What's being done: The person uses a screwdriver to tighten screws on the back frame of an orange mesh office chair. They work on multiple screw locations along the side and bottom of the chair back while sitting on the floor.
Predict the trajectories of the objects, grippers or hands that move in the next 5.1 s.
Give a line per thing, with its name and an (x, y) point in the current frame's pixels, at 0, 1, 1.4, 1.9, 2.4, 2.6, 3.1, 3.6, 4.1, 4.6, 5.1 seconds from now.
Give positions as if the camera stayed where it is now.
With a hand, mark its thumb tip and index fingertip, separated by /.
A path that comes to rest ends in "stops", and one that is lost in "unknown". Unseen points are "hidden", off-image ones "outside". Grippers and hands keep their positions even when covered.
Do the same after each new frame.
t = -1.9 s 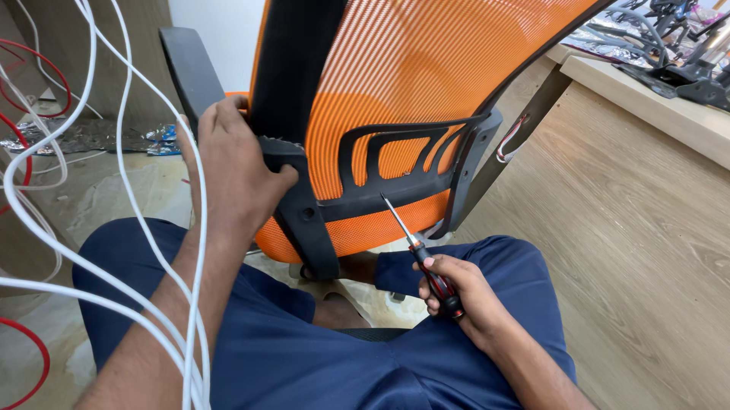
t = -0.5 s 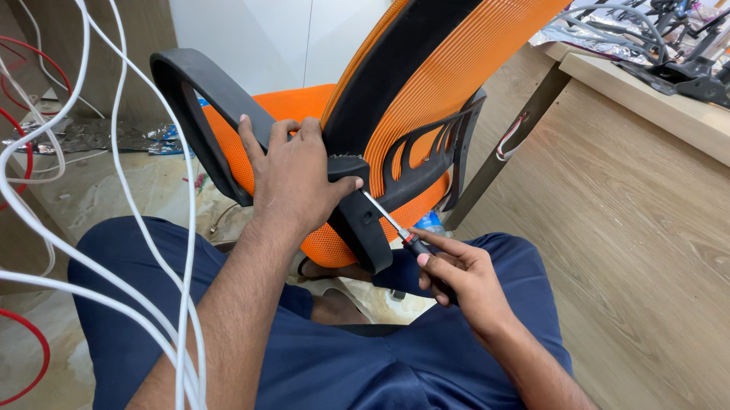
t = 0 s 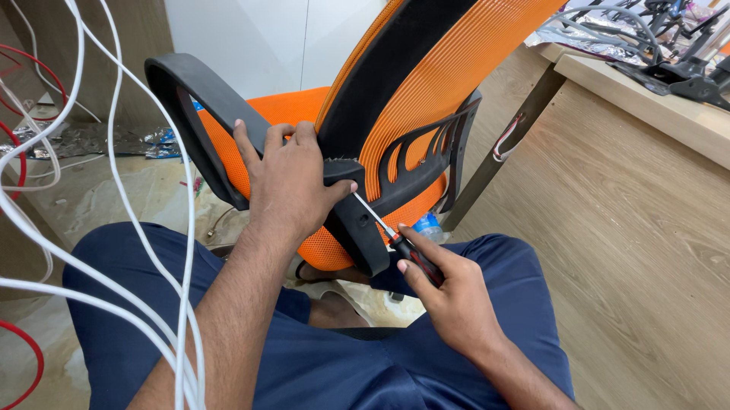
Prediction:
right hand: (402, 267)/(404, 228) (425, 243)/(415, 256) (417, 251)/(402, 232) (412, 255)/(401, 232) (409, 256)/(402, 230) (413, 260)/(407, 231) (409, 263)/(404, 232) (408, 266)/(405, 233) (409, 265)/(408, 224) stops

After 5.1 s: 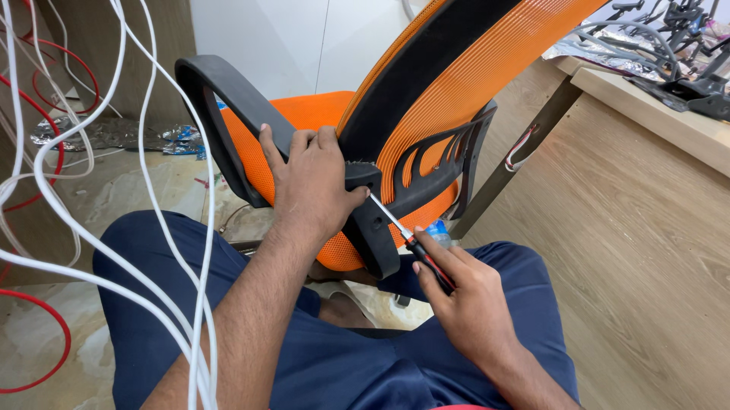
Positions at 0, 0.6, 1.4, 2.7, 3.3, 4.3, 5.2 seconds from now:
right hand: (417, 269)/(418, 228) (410, 261)/(414, 223) (432, 249)/(415, 233) (426, 253)/(414, 234) (419, 258)/(417, 221) (411, 266)/(411, 228) (409, 264)/(413, 231)

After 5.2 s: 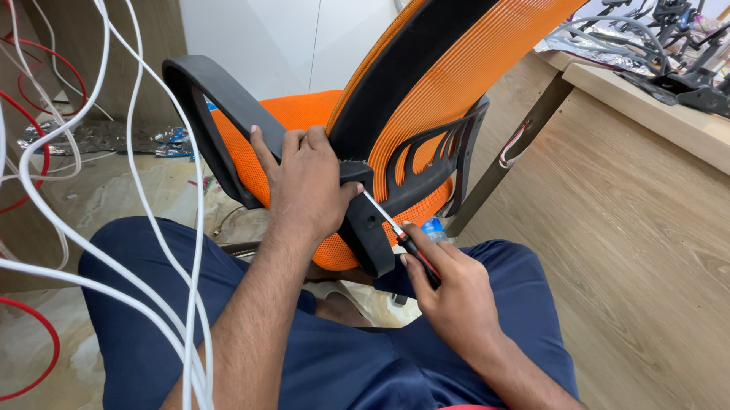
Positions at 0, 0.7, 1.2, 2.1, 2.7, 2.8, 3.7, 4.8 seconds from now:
right hand: (407, 262)/(411, 230) (409, 256)/(407, 236) (422, 268)/(427, 255) (430, 245)/(411, 255) (407, 262)/(416, 239) (405, 262)/(415, 240) (410, 262)/(420, 240) (429, 237)/(420, 239)

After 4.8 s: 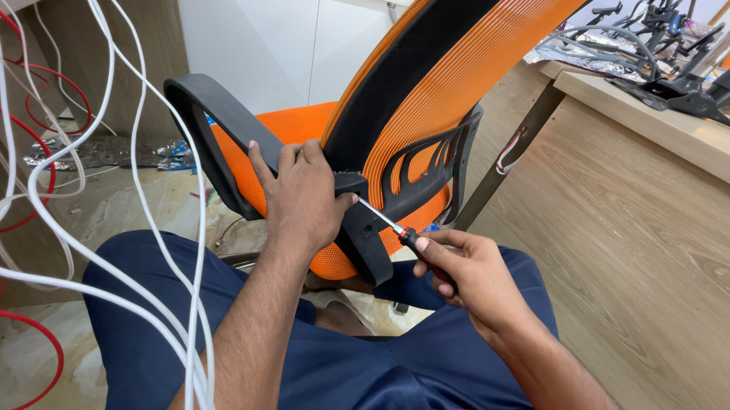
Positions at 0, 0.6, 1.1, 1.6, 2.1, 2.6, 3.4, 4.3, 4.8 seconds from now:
black and red screwdriver: (408, 238) (404, 241) (405, 252) (400, 249) (402, 250) (403, 248) (405, 256) (401, 256) (397, 260)
right hand: (425, 245)/(417, 246) (406, 258)/(415, 242) (425, 247)/(418, 268) (401, 267)/(413, 251) (404, 265)/(408, 255) (403, 264)/(413, 247) (424, 257)/(399, 275) (422, 256)/(390, 280) (399, 265)/(396, 286)

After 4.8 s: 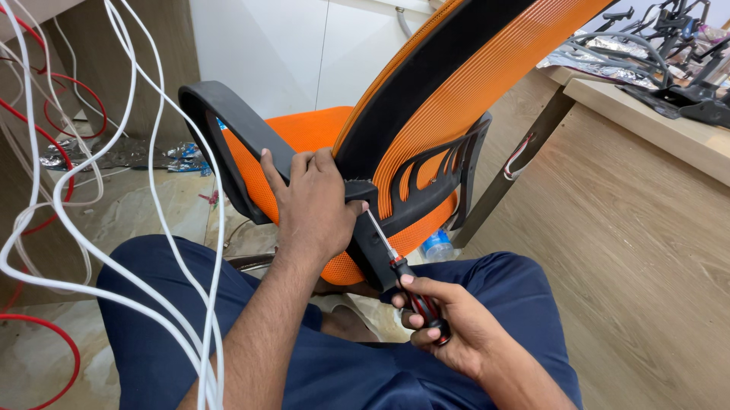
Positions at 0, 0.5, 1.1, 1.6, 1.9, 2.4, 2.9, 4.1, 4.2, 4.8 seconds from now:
right hand: (406, 275)/(402, 295) (418, 276)/(416, 286) (416, 279)/(405, 290) (423, 272)/(399, 287) (414, 277)/(415, 286) (411, 281)/(411, 283) (412, 279)/(411, 285) (424, 272)/(398, 287) (420, 278)/(404, 285) (408, 280)/(409, 286)

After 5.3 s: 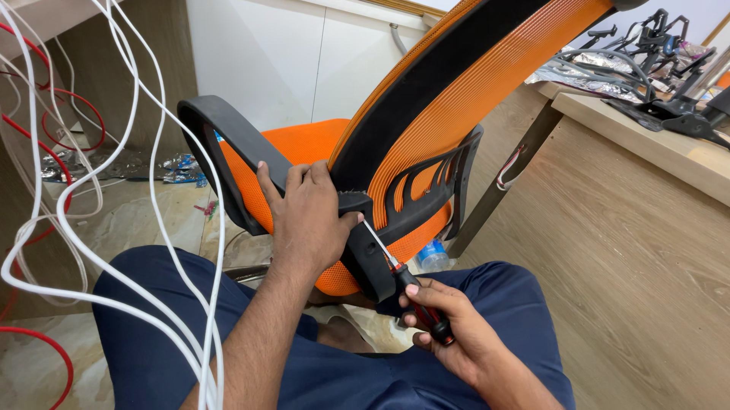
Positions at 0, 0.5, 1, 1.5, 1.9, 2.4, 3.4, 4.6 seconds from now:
black and red screwdriver: (405, 278) (406, 276) (408, 278) (413, 275) (417, 267) (454, 287) (428, 274) (429, 279)
left hand: (355, 219)/(319, 175) (355, 220)/(320, 173) (355, 222)/(320, 173) (355, 221)/(321, 175) (356, 220)/(320, 171) (359, 214)/(322, 165) stops
right hand: (413, 286)/(410, 292) (413, 288)/(411, 292) (421, 287)/(416, 290) (431, 279)/(413, 293) (423, 286)/(423, 273) (467, 298)/(459, 295) (444, 280)/(436, 280) (450, 294)/(444, 281)

